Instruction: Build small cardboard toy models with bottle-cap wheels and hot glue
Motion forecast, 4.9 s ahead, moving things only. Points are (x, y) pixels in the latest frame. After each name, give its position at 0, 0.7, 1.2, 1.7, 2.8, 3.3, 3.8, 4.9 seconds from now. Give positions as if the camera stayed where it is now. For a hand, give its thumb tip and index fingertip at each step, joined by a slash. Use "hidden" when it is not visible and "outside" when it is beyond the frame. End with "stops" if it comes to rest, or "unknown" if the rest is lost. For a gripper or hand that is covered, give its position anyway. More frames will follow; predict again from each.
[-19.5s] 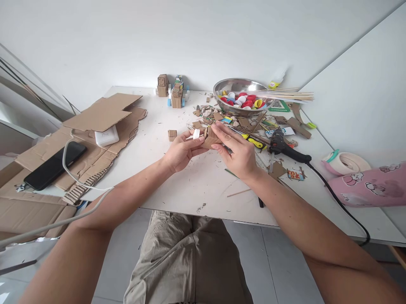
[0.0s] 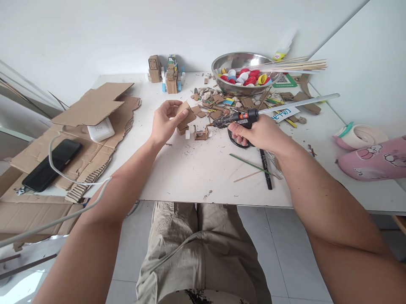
small flat cardboard piece: (185, 114) (188, 115) (194, 118) (199, 123) (199, 129) (199, 129) (201, 130) (204, 131)
black hot glue gun: (240, 119) (242, 121) (241, 124) (255, 117) (281, 114) hidden hidden (275, 124)
left hand: (189, 109)/(178, 106) (194, 111)/(181, 107) (200, 119)/(190, 111) (204, 132)/(198, 117) (200, 137)/(200, 124) (199, 137)/(198, 125) (202, 138)/(199, 123) (199, 141)/(201, 120)
right hand: (214, 126)/(227, 133) (217, 130)/(236, 138) (215, 133)/(240, 142) (229, 126)/(248, 134) (271, 128)/(273, 113) unknown

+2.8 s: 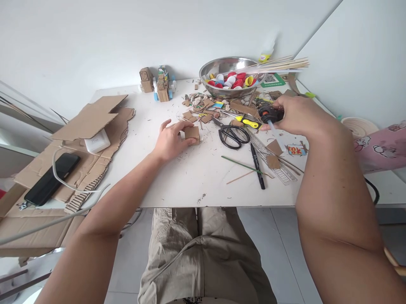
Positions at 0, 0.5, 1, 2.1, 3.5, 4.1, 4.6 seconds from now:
small flat cardboard piece: (192, 133) (192, 134) (194, 134) (196, 135) (205, 135) (201, 131) (195, 135)
black hot glue gun: (270, 113) hidden hidden (262, 125) stops
left hand: (193, 142)/(192, 129) (192, 141)/(191, 129) (195, 142)/(191, 128) (192, 146)/(193, 125) (198, 143)/(199, 124) (199, 143)/(198, 118) (198, 141)/(199, 127)

